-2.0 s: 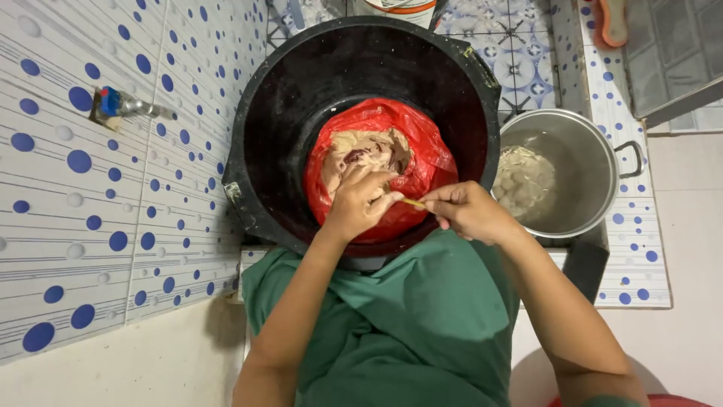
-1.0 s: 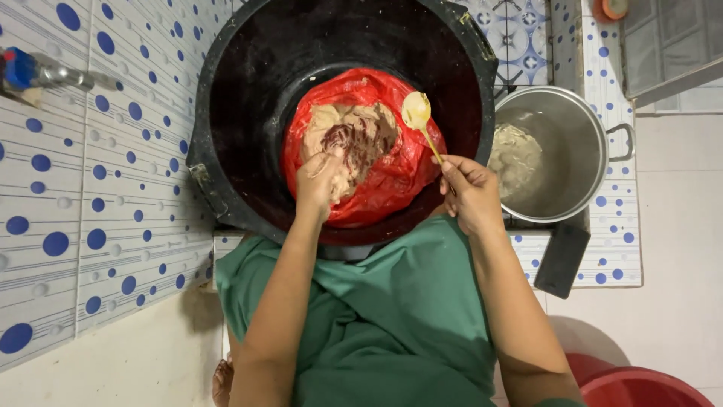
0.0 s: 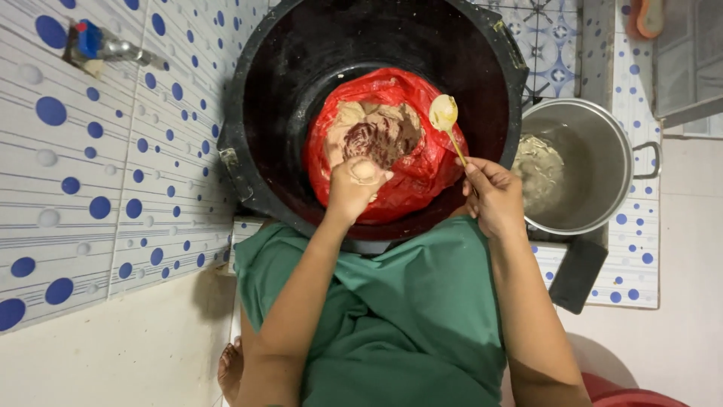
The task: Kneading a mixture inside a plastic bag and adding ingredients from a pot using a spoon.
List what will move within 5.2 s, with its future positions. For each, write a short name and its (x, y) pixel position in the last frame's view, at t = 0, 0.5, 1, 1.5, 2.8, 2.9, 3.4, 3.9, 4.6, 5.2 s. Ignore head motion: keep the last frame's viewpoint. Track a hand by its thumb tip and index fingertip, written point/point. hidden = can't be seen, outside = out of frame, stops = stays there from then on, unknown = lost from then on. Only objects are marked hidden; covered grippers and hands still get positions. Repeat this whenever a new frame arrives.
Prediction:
gold spoon: (451, 133) (450, 134) (436, 137) (406, 163) (538, 184) (539, 183) (528, 135) (404, 182) (408, 173) (407, 180)
beige dough ball: (364, 170) (366, 164) (374, 166) (380, 172) (523, 177) hidden hidden hidden hidden hidden
left hand: (386, 176)/(376, 168) (394, 168)/(387, 166) (403, 176)/(385, 167) (409, 182)/(397, 173) (377, 182)/(373, 184) (377, 181)/(371, 183) (394, 159)/(372, 162) (384, 122)/(381, 151) (347, 131)/(369, 140) (351, 148)/(383, 155)
right hand: (469, 166)/(460, 159) (468, 167)/(459, 160) (462, 169)/(454, 162) (439, 199)/(438, 187) (552, 197)/(548, 194) (553, 201)/(549, 195) (548, 166)/(543, 162) (428, 204)/(420, 198) (440, 212)/(430, 191) (432, 211)/(422, 192)

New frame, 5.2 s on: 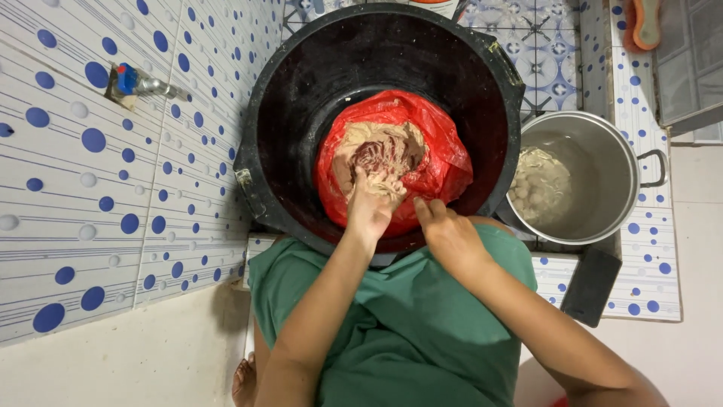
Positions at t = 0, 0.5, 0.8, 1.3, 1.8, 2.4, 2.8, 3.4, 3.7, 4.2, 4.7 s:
gold spoon: (407, 190) (424, 164) (425, 164) (426, 163) (428, 163) (428, 165) (428, 165) (428, 166) (427, 166) (427, 166) (415, 180)
left hand: (354, 161)/(385, 168) (365, 155)/(365, 180) (402, 197)/(390, 196) (409, 192)/(399, 186) (383, 170)/(388, 183) (408, 189)/(393, 191) (410, 191)/(398, 180) (407, 184)/(399, 178) (410, 192)/(396, 189) (416, 185)/(404, 180) (425, 187)/(414, 187)
right hand: (432, 219)/(422, 201) (446, 192)/(439, 181) (449, 191)/(443, 181) (452, 191)/(446, 181) (453, 193)/(448, 182) (455, 194)/(448, 183) (455, 194)/(448, 183) (454, 194)/(448, 183) (454, 194)/(448, 184) (456, 196)/(448, 185) (454, 213)/(441, 200)

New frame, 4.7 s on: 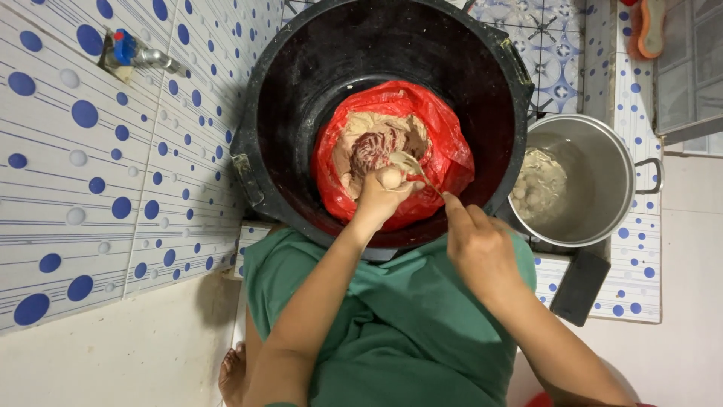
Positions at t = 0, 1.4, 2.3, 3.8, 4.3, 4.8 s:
gold spoon: (421, 175) (551, 196) (460, 140) (456, 140) (458, 138) (446, 165)
left hand: (428, 183)/(417, 182) (374, 184)/(369, 186) (367, 204)/(357, 186) (346, 144)/(363, 155) (351, 161)/(356, 169) (349, 198)/(330, 204)
right hand: (459, 211)/(447, 197) (559, 207)/(556, 202) (480, 163)/(473, 153) (475, 162)/(467, 151) (476, 162)/(468, 149) (471, 196)/(463, 186)

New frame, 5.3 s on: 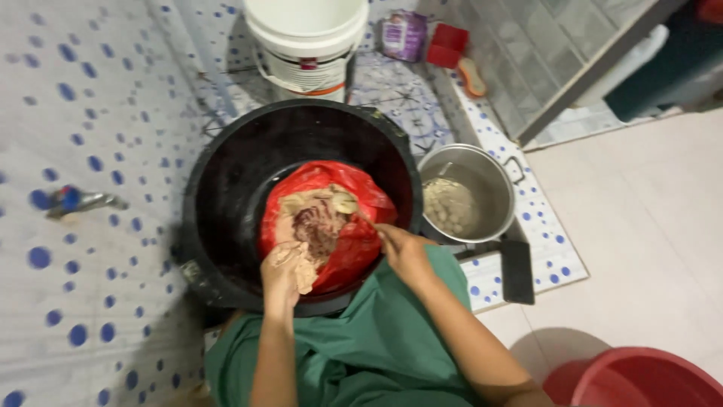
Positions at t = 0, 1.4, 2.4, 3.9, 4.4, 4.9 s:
gold spoon: (358, 215) (361, 209) (378, 195) (354, 205) (341, 203) (332, 212)
left hand: (302, 247)/(298, 242) (324, 224)/(314, 211) (369, 120)/(371, 115) (342, 226)/(329, 220) (333, 222)/(329, 220) (343, 226)/(338, 224)
right hand: (378, 234)/(371, 228) (385, 231)/(379, 223) (400, 221)/(397, 216) (381, 224)/(373, 217) (370, 220)/(361, 212) (369, 230)/(360, 222)

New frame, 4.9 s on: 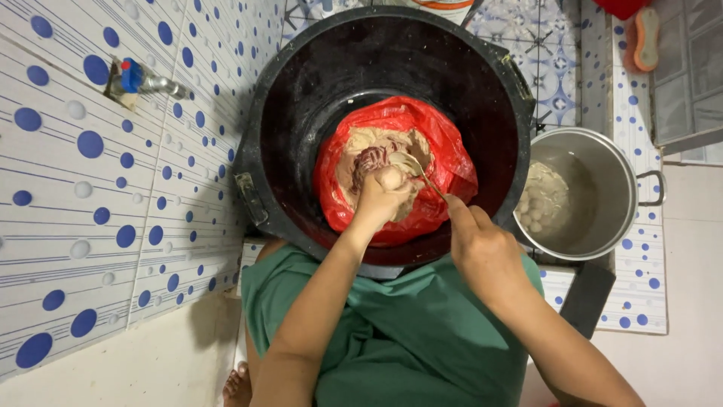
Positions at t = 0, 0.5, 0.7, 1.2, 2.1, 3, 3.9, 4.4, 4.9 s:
gold spoon: (421, 175) (425, 197) (475, 184) (548, 204) (552, 168) (456, 156) (450, 164) stops
beige dough ball: (391, 179) (407, 185) (457, 166) (535, 196) hidden hidden hidden hidden hidden
beige dough ball: hidden hidden hidden hidden hidden (358, 165) (367, 171) (375, 178) (374, 177)
left hand: (417, 185)/(411, 181) (399, 185)/(401, 183) (411, 162)/(409, 159) (376, 183)/(379, 179) (360, 184)/(352, 171) (392, 171)/(380, 160) (399, 173)/(386, 176) (401, 185)/(394, 173) (392, 171)/(394, 173)
right hand: (460, 213)/(451, 200) (457, 215)/(448, 214) (510, 210)/(501, 206) (563, 216)/(560, 214) (572, 197)/(566, 192) (483, 185)/(475, 177) (473, 191)/(465, 183) stops

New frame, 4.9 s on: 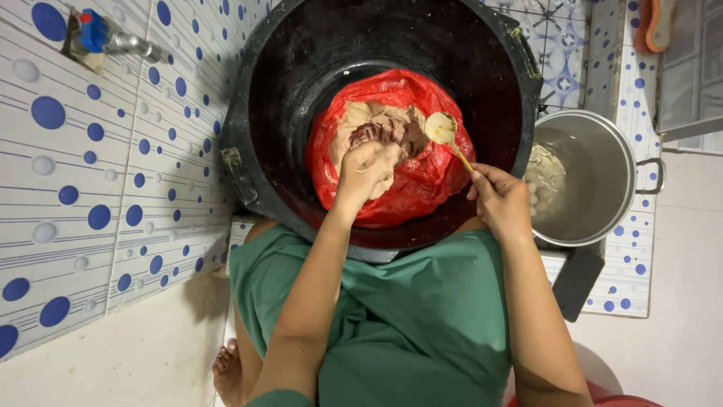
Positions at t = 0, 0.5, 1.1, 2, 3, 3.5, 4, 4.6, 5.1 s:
gold spoon: (452, 144) (453, 143) (450, 143) (410, 155) (528, 161) (554, 193) (481, 159) (420, 186) (424, 172)
beige dough ball: (371, 155) (371, 158) (376, 159) (381, 164) (513, 139) (545, 182) hidden hidden hidden
left hand: (390, 149)/(391, 151) (395, 162)/(384, 166) (395, 165)/(390, 160) (398, 178)/(392, 162) (381, 167)/(382, 166) (384, 169)/(379, 172) (410, 141)/(382, 149) (411, 168)/(411, 155) (375, 152)/(364, 147)
right hand: (478, 175)/(470, 167) (478, 174)/(471, 166) (476, 174)/(470, 167) (445, 189)/(437, 175) (549, 189)/(545, 183) (564, 207)/(561, 205) (511, 189)/(504, 180) (450, 196)/(438, 197) (450, 190)/(442, 184)

